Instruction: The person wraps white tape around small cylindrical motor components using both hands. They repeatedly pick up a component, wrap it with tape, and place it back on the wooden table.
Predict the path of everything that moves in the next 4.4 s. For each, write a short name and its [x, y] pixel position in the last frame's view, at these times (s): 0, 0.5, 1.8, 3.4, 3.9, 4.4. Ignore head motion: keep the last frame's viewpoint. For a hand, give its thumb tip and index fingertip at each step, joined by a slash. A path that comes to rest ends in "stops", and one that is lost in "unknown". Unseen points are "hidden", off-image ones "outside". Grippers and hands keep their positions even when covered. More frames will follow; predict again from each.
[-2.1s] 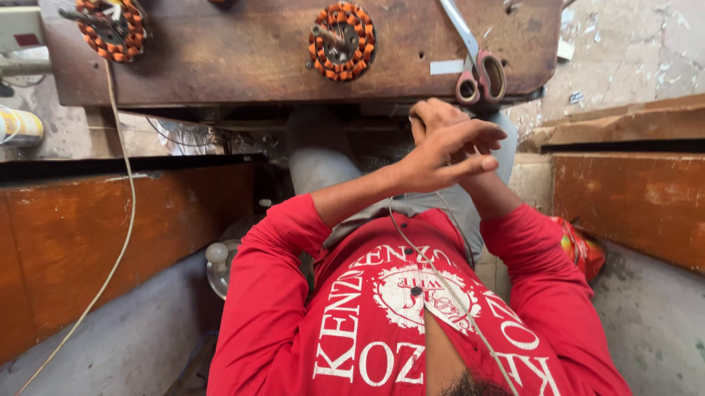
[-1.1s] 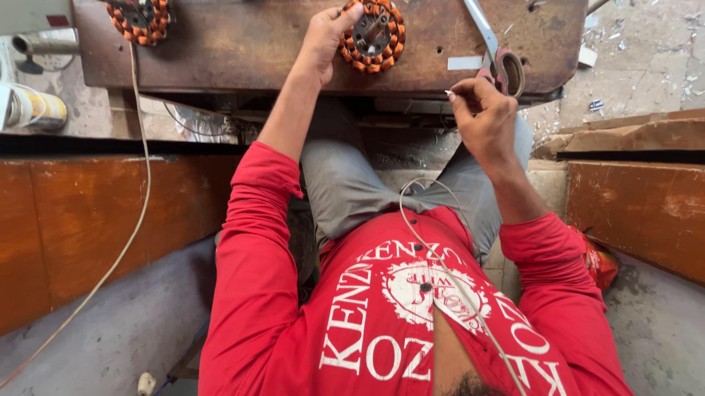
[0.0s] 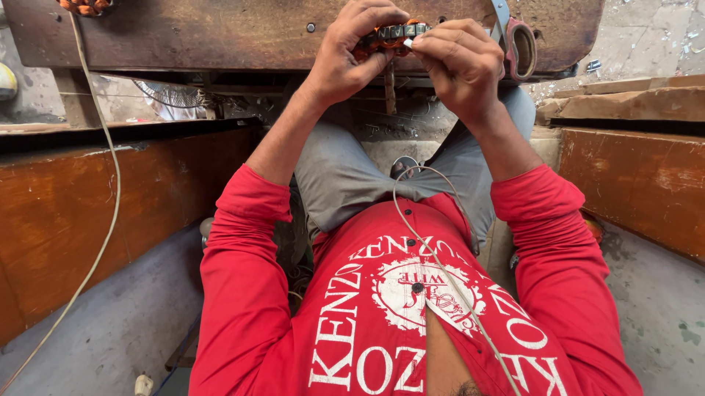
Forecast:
motor stator with orange copper windings and shaft: [391, 37] [390, 30] [397, 61] [414, 49] [415, 42] [416, 35]
left hand: [390, 52]/[400, 17] [401, 42]/[400, 31] [404, 82]/[396, 46] [416, 30]/[405, 43] [411, 32]/[405, 40] [406, 41]/[404, 15]
right hand: [416, 50]/[417, 44] [417, 44]/[412, 35] [409, 72]/[417, 40] [430, 46]/[433, 46] unknown

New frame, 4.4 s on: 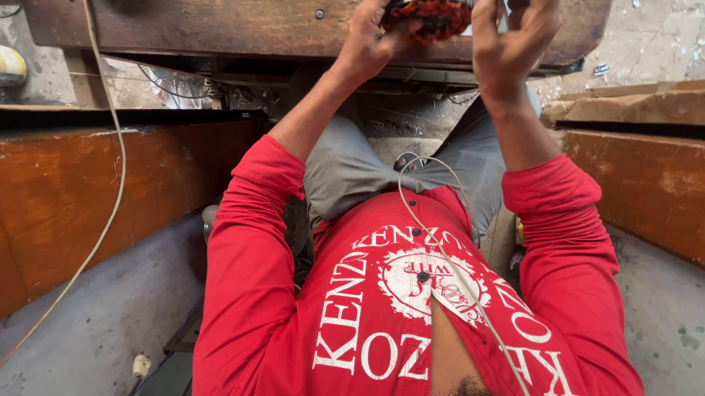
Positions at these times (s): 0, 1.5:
motor stator with orange copper windings and shaft: [430, 15] [419, 33]
left hand: [419, 22]/outside [421, 37]/[427, 33]
right hand: outside [458, 37]/[453, 36]

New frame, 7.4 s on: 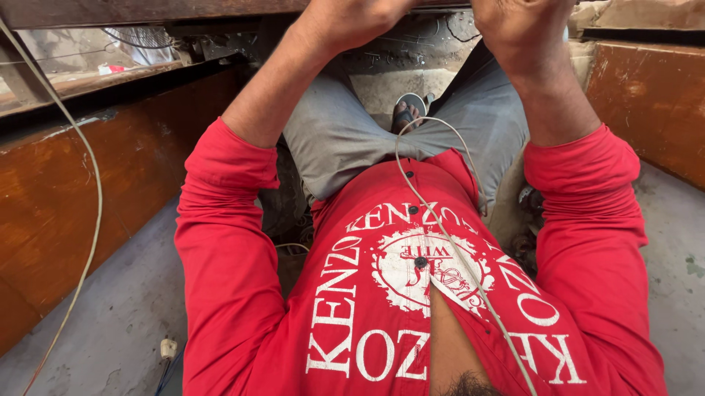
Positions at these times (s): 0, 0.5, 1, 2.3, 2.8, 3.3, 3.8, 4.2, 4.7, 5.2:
scissors with pink handles: hidden hidden hidden outside outside outside [450, 36] [445, 11] [444, 6] [449, 12]

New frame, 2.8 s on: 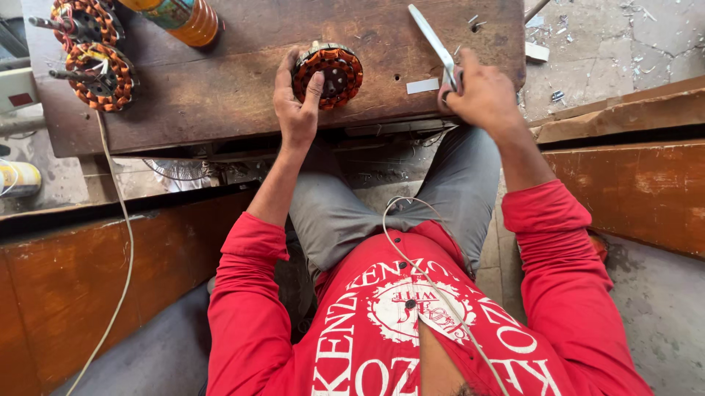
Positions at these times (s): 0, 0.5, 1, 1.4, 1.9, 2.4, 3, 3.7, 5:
motor stator with orange copper windings and shaft: [327, 76] [295, 90] [295, 90] [295, 90] [295, 90] [295, 90] [295, 90] [295, 90] [288, 92]
scissors with pink handles: [449, 66] [484, 103] [418, 139] [412, 124] [411, 122] [414, 125] [433, 95] [452, 74] [452, 74]
white tape strip: [422, 86] [436, 109] [408, 80] [414, 85] [415, 83] [419, 88] stops
small white tape piece: hidden hidden hidden hidden hidden hidden [402, 94] [410, 110] [416, 111]
left hand: [318, 75]/[292, 48] [415, 112]/[424, 93] [393, 86]/[394, 76] [398, 88]/[400, 78] [397, 88]/[398, 78] [398, 92]/[401, 81] [398, 99]/[402, 87] [403, 111]/[396, 84] [286, 74]/[278, 64]
right hand: [447, 91]/[464, 57] [475, 144]/[479, 104] [418, 180]/[419, 139] [408, 165]/[411, 121] [405, 162]/[408, 117] [404, 162]/[417, 112] [430, 124]/[440, 83] [420, 111]/[414, 106] [418, 113]/[420, 108]

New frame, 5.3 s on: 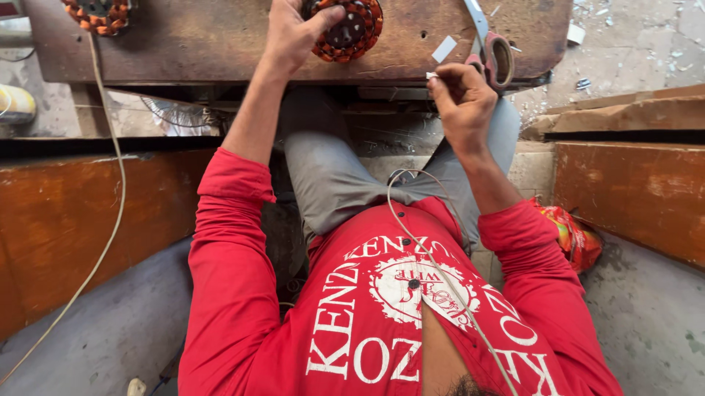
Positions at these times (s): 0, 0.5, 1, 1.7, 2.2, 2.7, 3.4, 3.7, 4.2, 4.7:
motor stator with orange copper windings and shaft: [344, 24] [417, 50] [422, 50] [414, 34] [421, 33] [421, 31] [417, 28] [415, 7] [399, 10] [417, 16]
small white tape piece: [431, 76] [423, 81] [425, 75] [427, 68] [421, 66] [435, 46] hidden hidden hidden [440, 38]
left hand: [343, 13]/outside [419, 66]/[423, 31] [417, 69]/outside [411, 47]/[414, 12] [421, 48]/[429, 10] [416, 45]/[427, 15] [410, 41]/[417, 8] [408, 22]/outside [414, 12]/outside [410, 37]/[417, 4]
right hand: [435, 78]/[440, 70] [432, 82]/[434, 78] [438, 47]/[442, 40] [430, 64]/[436, 64] [427, 68]/[434, 62] [438, 54]/[446, 48] [436, 56]/[436, 45] [421, 53]/[419, 46] [409, 44]/[411, 21] [440, 41]/[445, 41]

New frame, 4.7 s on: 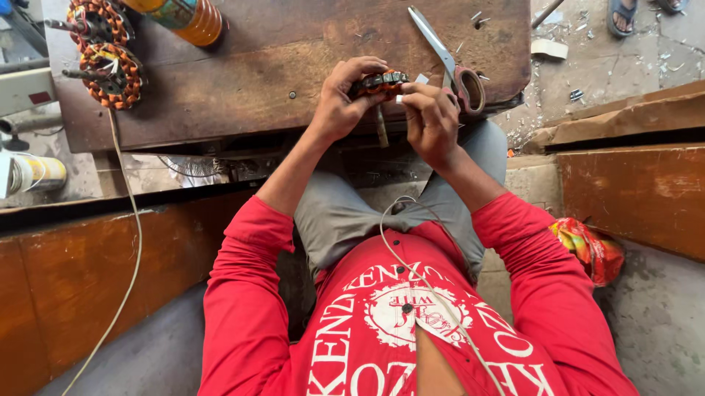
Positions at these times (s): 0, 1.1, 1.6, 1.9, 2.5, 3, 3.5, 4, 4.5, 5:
motor stator with orange copper windings and shaft: [378, 85] [374, 99] [374, 97] [373, 101] [381, 99] [380, 108] [380, 122] [377, 127] [378, 122] [385, 131]
small white tape piece: [400, 99] [385, 101] [387, 103] [384, 103] [386, 101] hidden hidden hidden hidden hidden
left hand: [377, 101]/[378, 75] [380, 109]/[380, 85] [380, 108]/[380, 85] [380, 110]/[381, 86] [381, 107]/[380, 88] [383, 116]/[386, 93] [384, 141]/[378, 114] [382, 146]/[374, 121] [387, 143]/[373, 120] [382, 147]/[377, 114]
right hand: [401, 102]/[405, 101] [396, 107]/[392, 100] [395, 110]/[391, 104] [391, 109]/[389, 101] [389, 111]/[387, 103] [393, 115]/[387, 108] [394, 133]/[394, 104] [394, 137]/[389, 110] [396, 134]/[388, 112] [407, 133]/[402, 123]

